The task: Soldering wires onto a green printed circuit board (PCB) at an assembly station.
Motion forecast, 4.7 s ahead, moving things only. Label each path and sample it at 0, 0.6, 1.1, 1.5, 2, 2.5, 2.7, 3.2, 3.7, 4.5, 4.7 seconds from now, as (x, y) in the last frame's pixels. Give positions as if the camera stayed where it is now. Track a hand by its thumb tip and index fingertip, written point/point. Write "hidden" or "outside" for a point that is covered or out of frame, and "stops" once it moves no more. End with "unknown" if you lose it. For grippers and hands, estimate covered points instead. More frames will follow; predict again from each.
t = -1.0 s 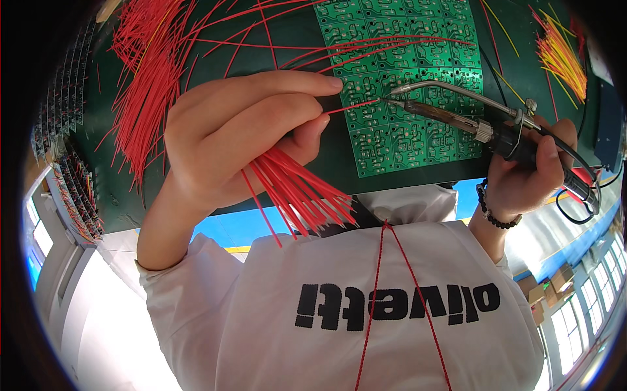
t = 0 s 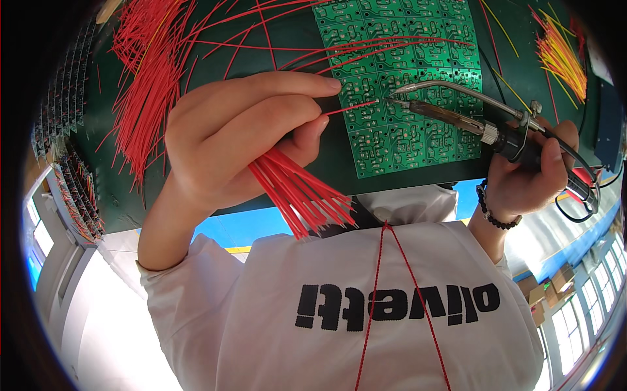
soldering iron with solder feed tube: (503, 138) (493, 136) (487, 135) (488, 133) (494, 135) (489, 135) (489, 134) (498, 136) stops
small bundle of red wires: (289, 183) (286, 175) (294, 175) (297, 176) (300, 176) (303, 177) (303, 177) (304, 177) (305, 178) (186, 167) (47, 200)
single red wire: (335, 111) (339, 110) (346, 108) (347, 109) (348, 108) (349, 108) (349, 108) (349, 107) (349, 108) (302, 96) (302, 96)
left hand: (304, 107)/(304, 104) (314, 115)/(313, 96) (320, 110)/(319, 99) (320, 110)/(319, 98) (321, 110)/(320, 98) (322, 109)/(323, 100) (321, 110)/(322, 101) (322, 109)/(324, 101) (320, 108)/(319, 103) (258, 80)/(272, 49) unknown
right hand: (549, 141)/(542, 139) (543, 135)/(537, 134) (538, 125)/(530, 136) (542, 126)/(532, 140) (547, 130)/(536, 137) (540, 131)/(530, 137) (542, 130)/(532, 136) (551, 137)/(537, 138) stops

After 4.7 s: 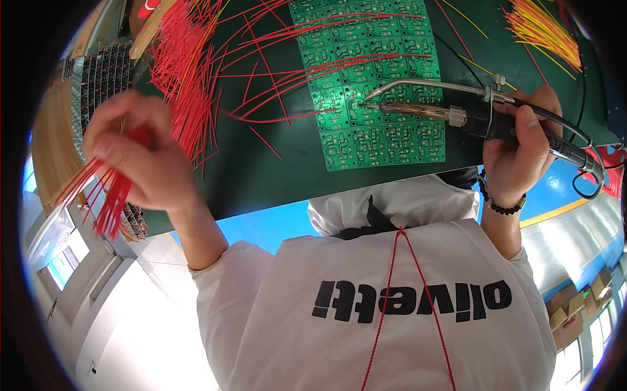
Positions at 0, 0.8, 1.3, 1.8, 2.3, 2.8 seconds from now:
soldering iron with solder feed tube: (473, 120) (505, 112) (513, 116) (512, 122) (509, 123) (507, 126)
small bundle of red wires: (116, 181) (310, 177) (327, 176) (331, 179) (336, 173) (336, 171)
green circuit board panel: (372, 81) (367, 81) (384, 84) (387, 91) stops
left hand: (101, 154)/(129, 99) (326, 133)/(326, 118) (342, 118)/(343, 104) (344, 120)/(343, 112) (352, 116)/(343, 115) (353, 117)/(343, 118)
right hand: (520, 105)/(515, 110) (550, 108)/(538, 112) (553, 114)/(541, 113) (551, 121)/(535, 114) (544, 122)/(531, 108) (550, 119)/(534, 118)

